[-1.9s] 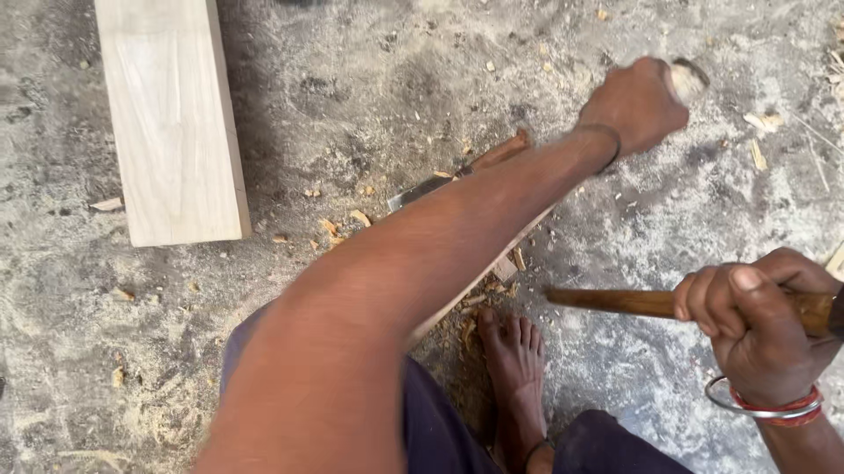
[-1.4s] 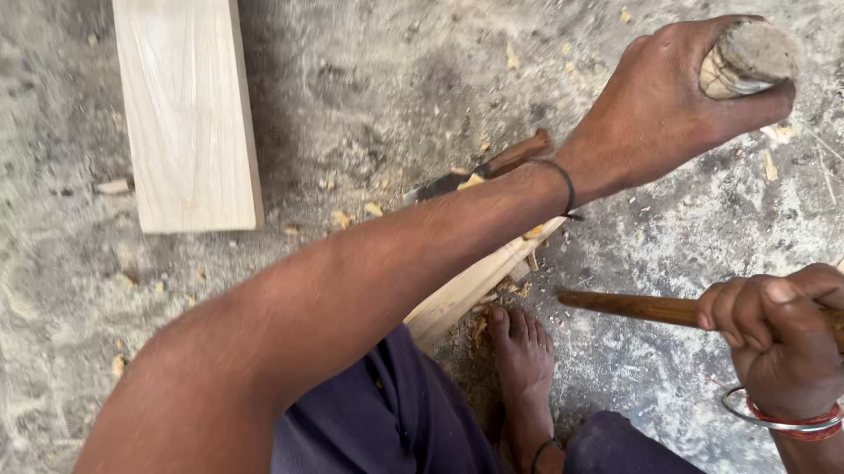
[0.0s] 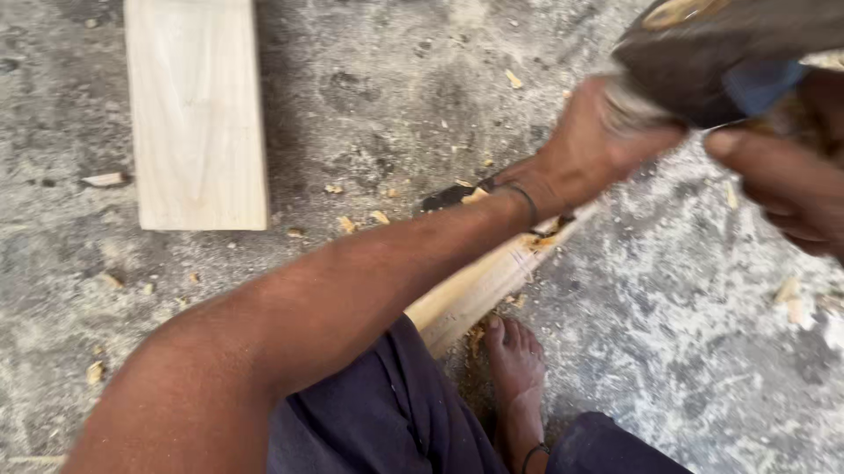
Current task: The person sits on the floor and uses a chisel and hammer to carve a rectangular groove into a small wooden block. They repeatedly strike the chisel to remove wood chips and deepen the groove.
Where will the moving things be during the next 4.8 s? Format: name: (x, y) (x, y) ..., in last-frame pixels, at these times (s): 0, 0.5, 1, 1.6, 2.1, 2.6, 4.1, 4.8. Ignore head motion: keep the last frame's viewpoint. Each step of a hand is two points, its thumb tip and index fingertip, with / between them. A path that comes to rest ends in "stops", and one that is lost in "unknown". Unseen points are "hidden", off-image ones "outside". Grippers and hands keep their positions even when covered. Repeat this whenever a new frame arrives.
chisel with pale round wooden handle: (630, 108) (671, 177) (707, 144) (676, 142) (666, 159) (683, 161) (722, 109) (736, 182)
hammer with long wooden handle and dark head: (765, 86) (800, 167) (789, 411) (813, 401) (793, 331) (723, 334) (670, 316) (670, 318)
left hand: (695, 132)/(682, 108) (714, 213)/(712, 176) (742, 195)/(734, 123) (704, 186)/(693, 135) (685, 198)/(680, 161) (690, 195)/(650, 194) (777, 130)/(741, 120) (735, 225)/(760, 162)
right hand: (501, 345)/(501, 323) (497, 337)/(500, 318) (490, 339)/(494, 319) (497, 341)/(496, 319) (497, 342)/(499, 325) (734, 264)/(728, 276) (742, 296)/(727, 325) (746, 301)/(732, 329)

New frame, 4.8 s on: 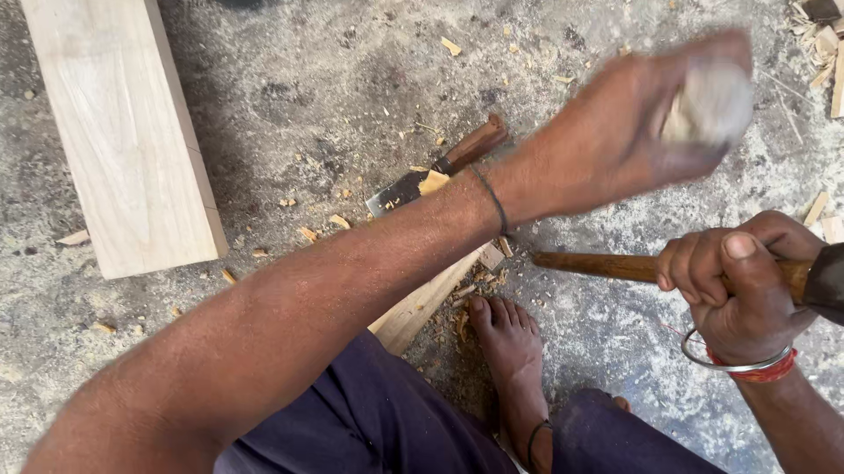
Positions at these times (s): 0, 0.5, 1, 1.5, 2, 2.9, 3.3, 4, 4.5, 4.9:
chisel with pale round wooden handle: (705, 105) (707, 128) (687, 117) (696, 104) (706, 151) (665, 135) (715, 69) (665, 11) (654, 89) (681, 73)
hammer with long wooden handle and dark head: (659, 270) (659, 270) (655, 271) (652, 267) (786, 313) (747, 321) (671, 270) (677, 274) stops
left hand: (713, 154)/(729, 76) (710, 179)/(740, 91) (669, 179)/(706, 103) (713, 165)/(715, 100) (711, 205)/(744, 120) (681, 151)/(650, 153) (684, 124)/(701, 49) (692, 84)/(662, 8) (687, 129)/(688, 61) (671, 118)/(667, 64)
right hand: (738, 238)/(730, 270) (739, 239)/(725, 271) (726, 249)/(719, 277) (714, 256)/(708, 279) (488, 302)/(498, 287) (745, 213)/(755, 262) (755, 246)/(740, 300) (777, 253)/(752, 307) (771, 248)/(749, 310) (771, 252)/(747, 300)

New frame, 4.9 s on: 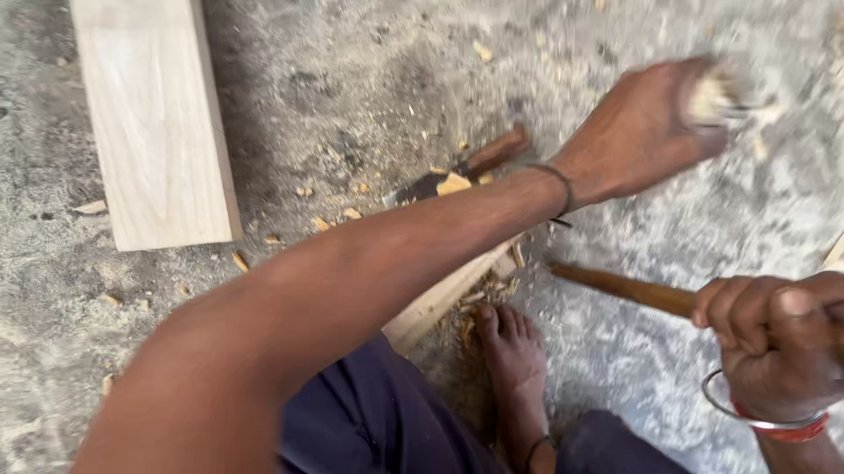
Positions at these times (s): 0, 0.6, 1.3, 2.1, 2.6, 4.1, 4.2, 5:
chisel with pale round wooden handle: (712, 99) (692, 91) (691, 98) (710, 73) (721, 83) (732, 87) (697, 109) (691, 21)
left hand: (698, 143)/(699, 89) (693, 139)/(684, 69) (712, 130)/(700, 98) (746, 124)/(732, 58) (730, 127)/(700, 120) (745, 126)/(717, 101) (739, 132)/(712, 89) (730, 55)/(702, 28)
right hand: (792, 288)/(762, 335) (785, 302)/(761, 365) (790, 285)/(762, 331) (799, 295)/(767, 353) (799, 291)/(770, 350) (780, 295)/(769, 315) (776, 302)/(761, 328) (775, 287)/(760, 324)

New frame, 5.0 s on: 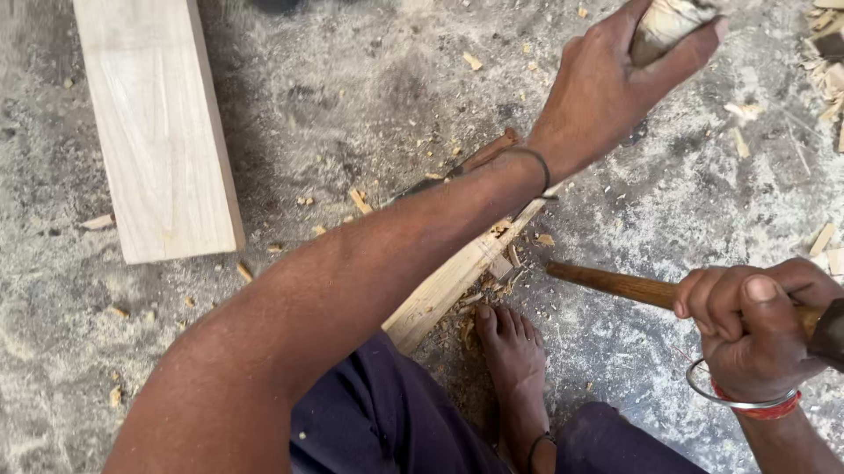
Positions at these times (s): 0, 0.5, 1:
chisel with pale round wooden handle: (669, 26) (665, 70) (671, 86)
left hand: (706, 57)/(679, 32) (696, 86)/(661, 100) (690, 121)/(674, 67)

